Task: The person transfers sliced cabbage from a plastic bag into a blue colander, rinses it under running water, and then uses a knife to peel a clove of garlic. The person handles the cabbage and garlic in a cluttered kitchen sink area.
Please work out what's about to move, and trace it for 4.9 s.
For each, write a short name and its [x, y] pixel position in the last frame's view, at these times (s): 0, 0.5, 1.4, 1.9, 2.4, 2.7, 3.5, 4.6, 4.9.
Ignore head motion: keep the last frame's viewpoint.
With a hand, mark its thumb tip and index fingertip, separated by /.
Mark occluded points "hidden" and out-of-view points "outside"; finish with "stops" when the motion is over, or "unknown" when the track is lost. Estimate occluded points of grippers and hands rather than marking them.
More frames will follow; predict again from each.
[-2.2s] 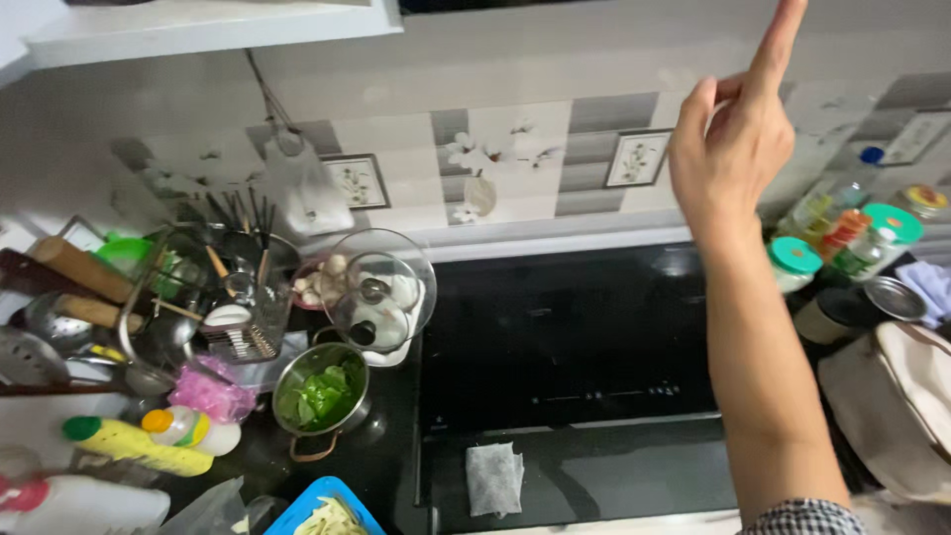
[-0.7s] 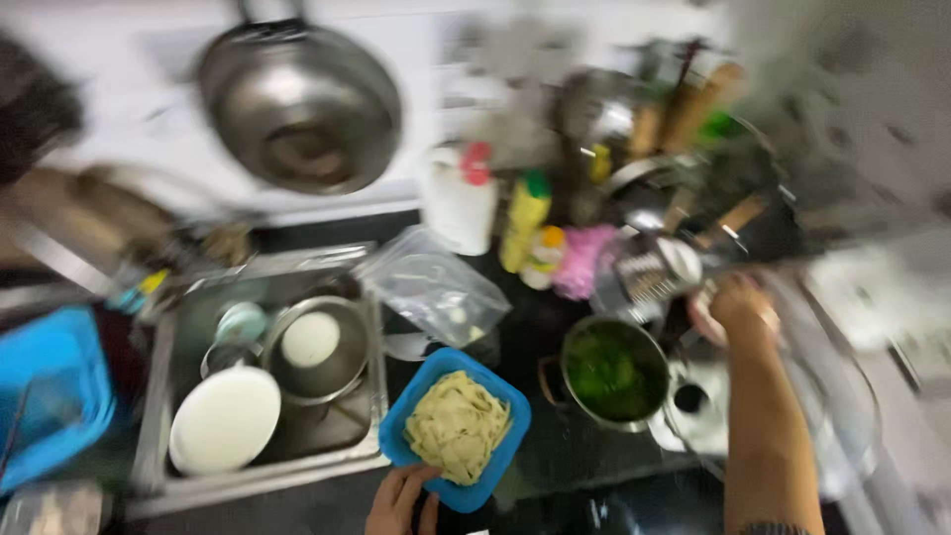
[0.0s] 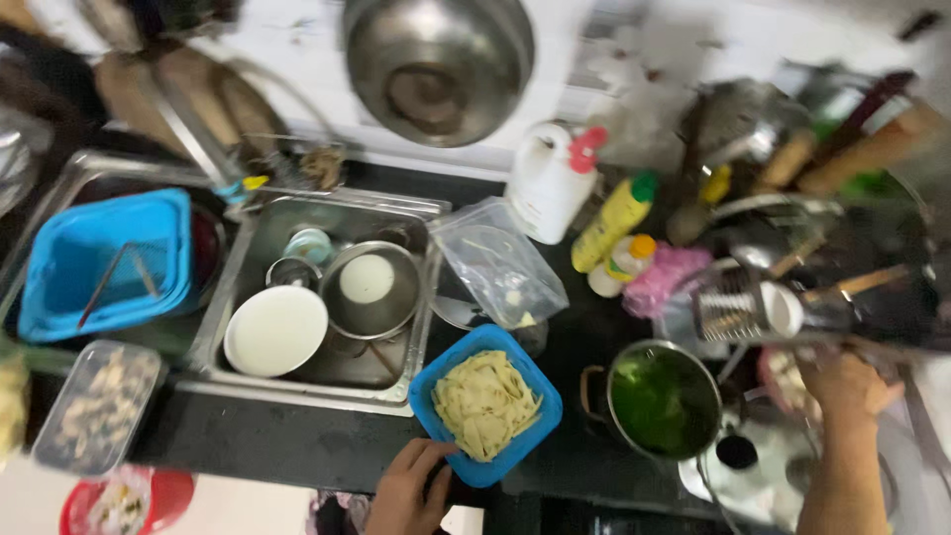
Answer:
garlic cloves: hidden [536, 429] [357, 409] [333, 393] [314, 379] [283, 379] [204, 383] [283, 343] [266, 337]
green-handled knife: hidden hidden hidden hidden hidden [351, 402] [325, 418] [265, 378] [270, 377]
left hand: [447, 472]/[454, 449] [507, 410]/[530, 413] [340, 402]/[356, 398] [317, 397]/[325, 378] [297, 382]/[320, 374] [263, 382]/[298, 368] [197, 389]/[226, 366] [277, 360]/[279, 357] [257, 361]/[267, 346]
right hand: [796, 357]/[833, 355] [537, 453]/[548, 413] [809, 125]/[820, 112] unknown

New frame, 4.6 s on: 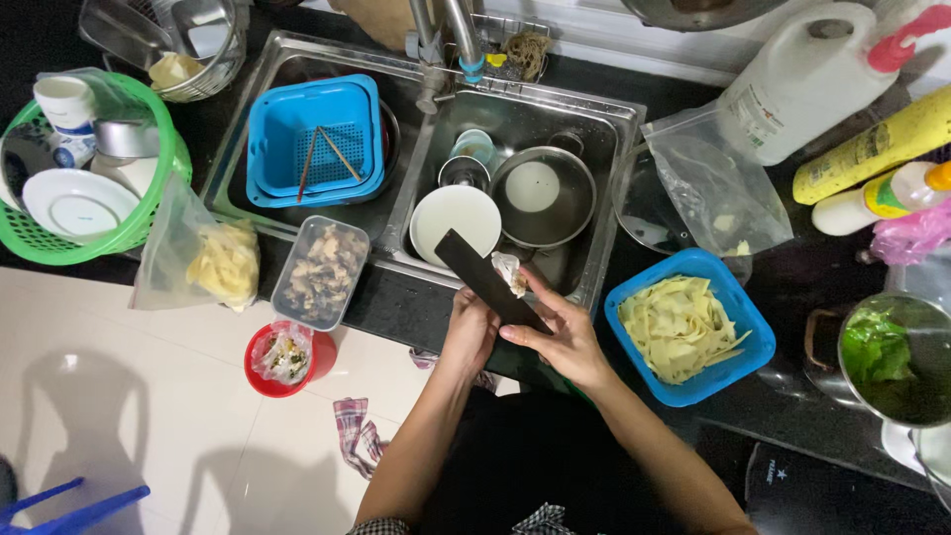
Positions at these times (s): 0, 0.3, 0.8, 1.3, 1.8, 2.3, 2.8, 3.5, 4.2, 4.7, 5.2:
garlic cloves: [508, 273] [503, 266] [493, 268] [489, 266] [484, 286] [482, 289] [523, 313] [579, 313] [527, 280] [451, 293] [474, 288]
green-handled knife: [517, 312] [512, 310] [498, 293] [488, 289] [516, 288] [566, 274] outside outside [547, 325] [522, 312] [478, 312]
left hand: [500, 289]/[504, 287] [494, 290]/[504, 276] [486, 282]/[496, 272] [482, 280]/[494, 265] [467, 275]/[492, 265] [481, 291]/[499, 262] [515, 298]/[534, 299] [571, 315]/[577, 298] [512, 308]/[518, 276] [440, 287]/[458, 273] [456, 295]/[468, 275]
right hand: [505, 335]/[521, 268] [496, 321]/[514, 267] [488, 313]/[504, 262] [482, 305]/[491, 262] [515, 271]/[492, 267] [572, 261]/[548, 251] outside outside [522, 344]/[538, 288] [508, 293]/[507, 271] [461, 329]/[469, 275]

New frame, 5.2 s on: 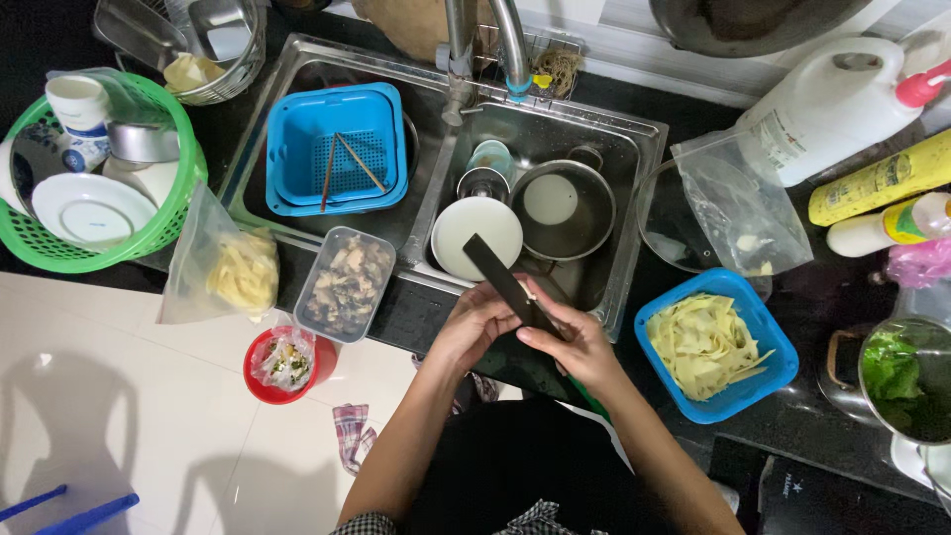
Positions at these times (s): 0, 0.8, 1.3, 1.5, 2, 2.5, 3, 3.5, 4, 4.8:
garlic cloves: [528, 294] [521, 313] [523, 295] [524, 288] [528, 297] [522, 295] [531, 287] [522, 288] [538, 298] [526, 294]
green-handled knife: [538, 320] [589, 309] [553, 318] [562, 326] [560, 334] [591, 330] [556, 332] [563, 332] [579, 324] [559, 331]
right hand: [522, 336]/[528, 282] [576, 286]/[567, 267] [532, 330]/[538, 279] [548, 313]/[543, 287] [540, 327]/[538, 291] [573, 303]/[569, 281] [541, 325]/[542, 281] [557, 320]/[540, 288] [592, 297]/[558, 320] [551, 316]/[536, 295]

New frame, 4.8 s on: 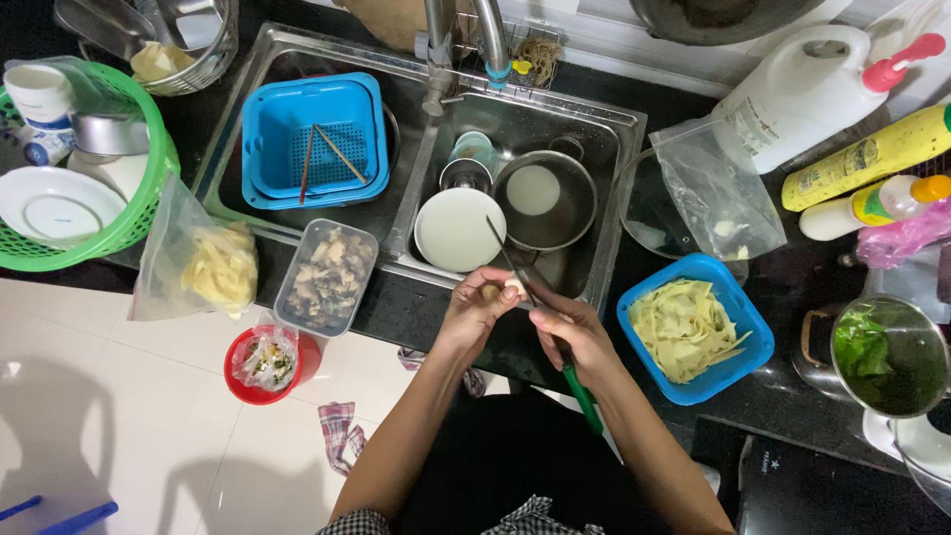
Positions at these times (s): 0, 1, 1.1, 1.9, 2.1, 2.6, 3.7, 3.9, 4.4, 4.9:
green-handled knife: [545, 324] [560, 314] [552, 317] [569, 308] [561, 316] [555, 325] [558, 320] [559, 325] [556, 329] [550, 330]
right hand: [538, 310]/[522, 289] [544, 297]/[546, 264] [532, 309]/[542, 264] [561, 285]/[545, 267] [554, 297]/[537, 273] [550, 306]/[524, 297] [550, 303]/[540, 276] [549, 302]/[529, 285] [545, 307]/[524, 286] [545, 306]/[521, 287]

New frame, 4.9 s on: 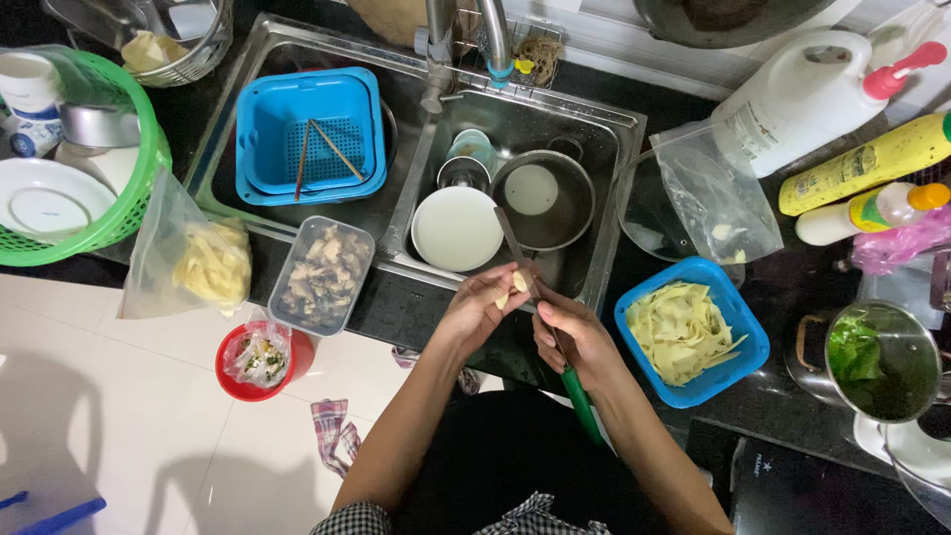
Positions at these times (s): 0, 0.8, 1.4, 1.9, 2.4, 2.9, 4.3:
green-handled knife: [550, 325] [541, 327] [552, 324] [573, 307] [542, 326] stops
left hand: [508, 276]/[524, 268] [511, 286]/[517, 264] [514, 290]/[520, 271] [501, 272]/[518, 255] [479, 248]/[510, 242] [516, 280]/[522, 250] [503, 269]/[517, 263]
right hand: [546, 301]/[521, 282] [526, 322]/[529, 274] [543, 309]/[529, 279] [564, 282]/[562, 261] [529, 321]/[529, 276] [554, 293]/[527, 293] [534, 309]/[525, 273]

